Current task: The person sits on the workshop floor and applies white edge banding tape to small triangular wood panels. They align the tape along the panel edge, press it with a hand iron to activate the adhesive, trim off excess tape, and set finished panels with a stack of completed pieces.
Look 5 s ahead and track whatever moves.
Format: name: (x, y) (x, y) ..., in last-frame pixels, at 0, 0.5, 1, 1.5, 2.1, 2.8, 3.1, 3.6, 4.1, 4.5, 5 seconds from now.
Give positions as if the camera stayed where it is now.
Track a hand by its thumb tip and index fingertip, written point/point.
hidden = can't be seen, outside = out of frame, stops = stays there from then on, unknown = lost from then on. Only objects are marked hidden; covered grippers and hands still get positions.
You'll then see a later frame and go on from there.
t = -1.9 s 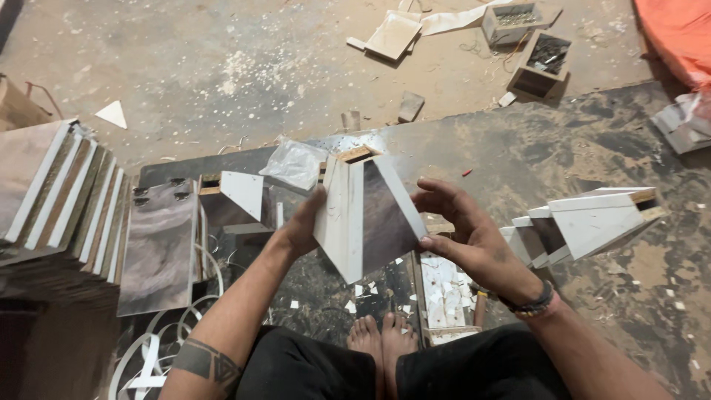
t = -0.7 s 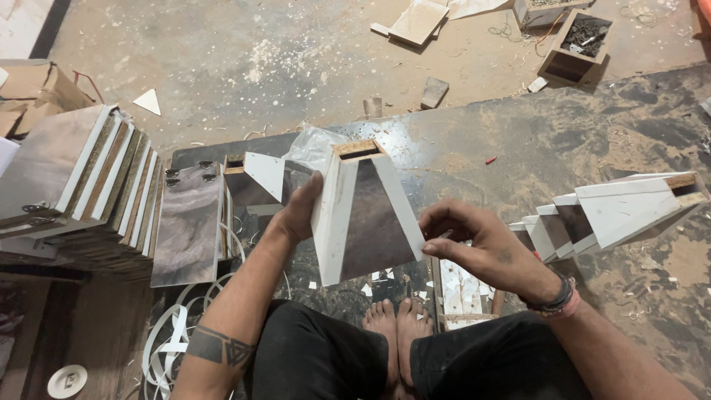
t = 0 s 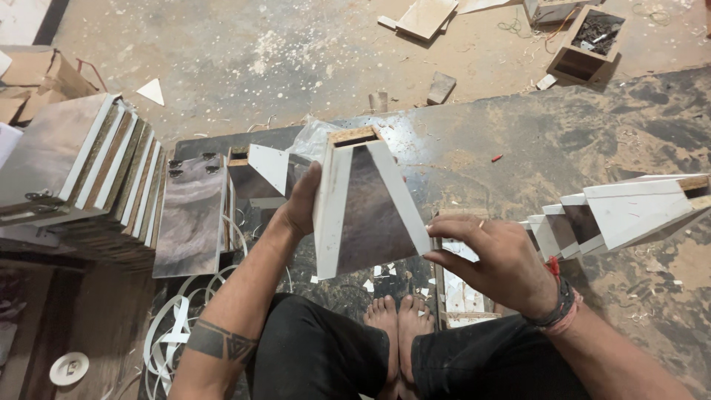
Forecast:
tapered wooden box with white-banded edges: (367, 204) (378, 202) (391, 213) (432, 212) (590, 298) (560, 283) stops
tapered wooden box with purple marbled face: hidden hidden (362, 162) (362, 162) (362, 162) (362, 162) (362, 162) (374, 174) (423, 258) stops
left hand: (317, 165)/(372, 167) (336, 176)/(363, 174) (371, 199)/(392, 163) (426, 218)/(426, 159) (455, 251)/(459, 215) (421, 303)/(423, 297) (422, 321)/(422, 313) (420, 319)/(419, 312) (410, 300)/(400, 272) (408, 290)/(401, 270) (316, 286)/(308, 276)
right hand: (431, 261)/(435, 229) (443, 240)/(441, 213) (468, 207)/(455, 209) (462, 249)/(489, 182) (598, 310)/(648, 301) (517, 278)/(527, 279) (386, 200)/(392, 180) (398, 197)/(408, 181) (448, 273)/(459, 268) (449, 281)/(459, 271) (448, 284)/(458, 271)

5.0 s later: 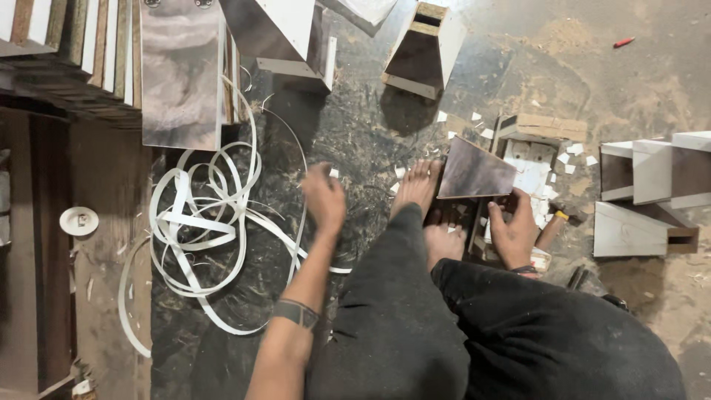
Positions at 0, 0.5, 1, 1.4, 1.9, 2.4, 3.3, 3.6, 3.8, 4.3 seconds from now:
tapered wooden box with purple marbled face: (474, 171) (479, 175) (479, 175) (479, 175) (485, 177) (469, 185) (470, 188) (476, 187) (470, 180) (455, 170)
long white edge banding tape: (206, 228) (222, 213) (264, 192) (272, 187) (283, 176) (270, 186) (270, 183) (282, 178) (288, 178) (285, 182)
left hand: (335, 178)/(326, 165) (390, 188)/(398, 180) (435, 173)/(439, 167) (425, 136)/(428, 130) (458, 175)/(476, 163) (426, 212)/(440, 204) (431, 196)/(444, 184) (440, 188)/(449, 178) (439, 174)/(448, 165) (424, 154)/(431, 140)
right hand: (492, 204)/(510, 190) (506, 205)/(529, 190) (502, 215)/(497, 202) (507, 171)/(514, 159) (502, 197)/(513, 182) (481, 228)/(501, 205) (488, 217)/(501, 197) (492, 213)/(504, 196) (485, 205)/(495, 191) (478, 192)/(488, 174)

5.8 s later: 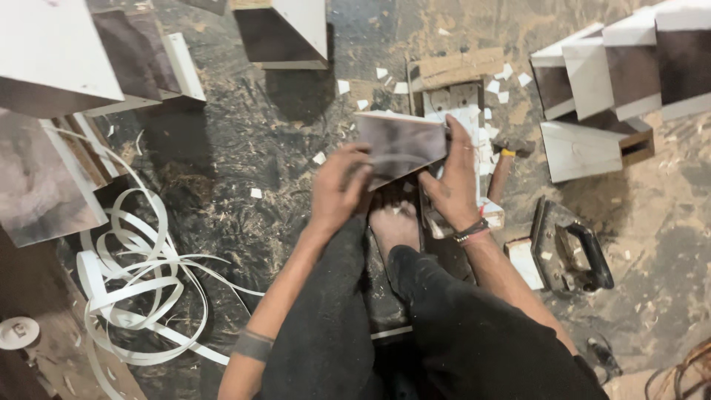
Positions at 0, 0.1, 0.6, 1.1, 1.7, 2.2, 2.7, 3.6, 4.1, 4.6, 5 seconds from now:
tapered wooden box with purple marbled face: (401, 144) (398, 143) (390, 139) (383, 150) (383, 150) (383, 150) (385, 152) stops
long white edge banding tape: (142, 280) (140, 281) (124, 293) (114, 298) (120, 286) (130, 282) (136, 278) (139, 280) (136, 278) stops
left hand: (366, 169)/(366, 162) (379, 173)/(379, 164) (370, 167)/(394, 141) (356, 154)/(352, 132) (310, 151)/(307, 137) (290, 119)/(293, 103) (361, 128)/(351, 110) (354, 117)/(354, 119) (361, 132)/(351, 131) (369, 130)/(363, 114) (363, 129)/(361, 111)
right hand: (422, 170)/(452, 117) (417, 172)/(447, 118) (429, 162)/(431, 138) (427, 158)/(430, 143) (406, 164)/(407, 139) (413, 135)/(418, 116) (414, 144)/(418, 126) (419, 158)/(438, 138) (437, 150)/(442, 134) (409, 159)/(417, 135) (423, 131)/(427, 115)

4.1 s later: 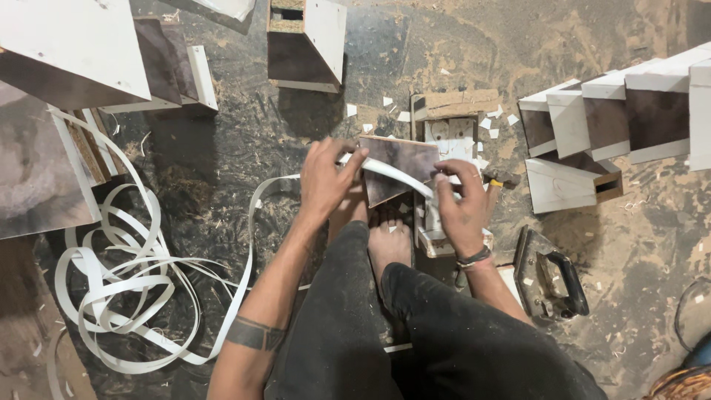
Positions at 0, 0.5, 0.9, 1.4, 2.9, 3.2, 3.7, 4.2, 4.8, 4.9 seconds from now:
tapered wooden box with purple marbled face: (397, 168) (397, 170) (395, 170) (400, 172) (406, 172) (403, 173) (392, 173) (375, 181) stops
long white edge banding tape: (131, 278) (131, 274) (130, 276) (130, 274) (140, 265) (129, 275) (133, 284) (128, 283) stops
hand iron with black handle: (551, 277) (551, 277) (551, 277) (551, 277) (539, 272) (501, 218) (443, 176) (397, 159) (386, 152) (384, 150)
left hand: (366, 154)/(356, 152) (374, 152)/(370, 137) (369, 151)/(369, 134) (378, 155)/(391, 139) (388, 149)/(392, 141) (390, 147)/(394, 140) (392, 148)/(392, 136) (362, 140)/(360, 131) (358, 138)/(353, 129) (357, 138)/(352, 130)
right hand: (436, 176)/(441, 162) (410, 182)/(419, 161) (424, 157)/(429, 143) (420, 156)/(426, 142) (554, 251)/(555, 252) (520, 209)/(523, 201) (446, 152)/(464, 151) (394, 129)/(416, 127) (385, 113)/(407, 119) (382, 111)/(404, 116)

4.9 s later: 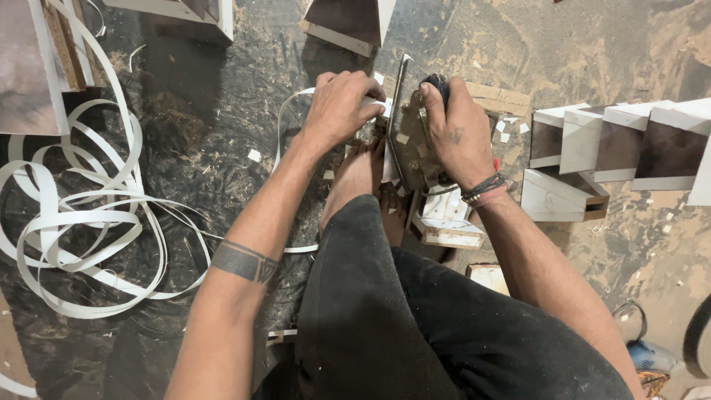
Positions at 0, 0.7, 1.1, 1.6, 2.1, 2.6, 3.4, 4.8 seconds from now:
tapered wooden box with purple marbled face: (390, 156) (390, 156) (390, 156) (390, 156) (390, 156) (390, 156) (420, 148) (410, 148)
hand iron with black handle: (420, 128) (414, 130) (416, 132) (415, 130) (415, 130) (425, 131) (517, 276) (541, 270)
left hand: (382, 110)/(378, 101) (397, 97)/(400, 79) (374, 100)/(392, 89) (346, 144)/(345, 116) (357, 175)/(361, 157) (354, 169)/(360, 157) (397, 121)/(401, 106) (398, 117)/(395, 104)
right hand: (427, 87)/(443, 98) (426, 85)/(442, 91) (425, 85)/(441, 93) (426, 84)/(442, 93) (425, 84)/(442, 95) (427, 90)/(431, 101) (529, 265)/(531, 273) (434, 122)/(438, 111)

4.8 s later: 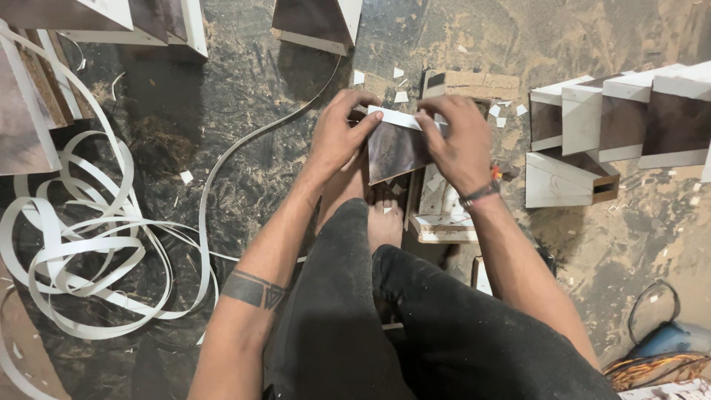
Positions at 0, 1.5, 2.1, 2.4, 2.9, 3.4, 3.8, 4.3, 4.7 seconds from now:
tapered wooden box with purple marbled face: (397, 146) (395, 148) (393, 161) (388, 163) (394, 161) stops
left hand: (380, 115)/(376, 101) (375, 113)/(380, 105) (379, 124)/(377, 112) (376, 122)/(378, 114) (376, 128)/(379, 125) stops
right hand: (417, 116)/(421, 104) (393, 117)/(405, 109) (382, 100)/(394, 111) (381, 99)/(391, 112) (400, 114)/(409, 126) (426, 94)/(428, 126) (469, 99)/(448, 122) (443, 150)/(446, 156) (443, 154)/(448, 159)

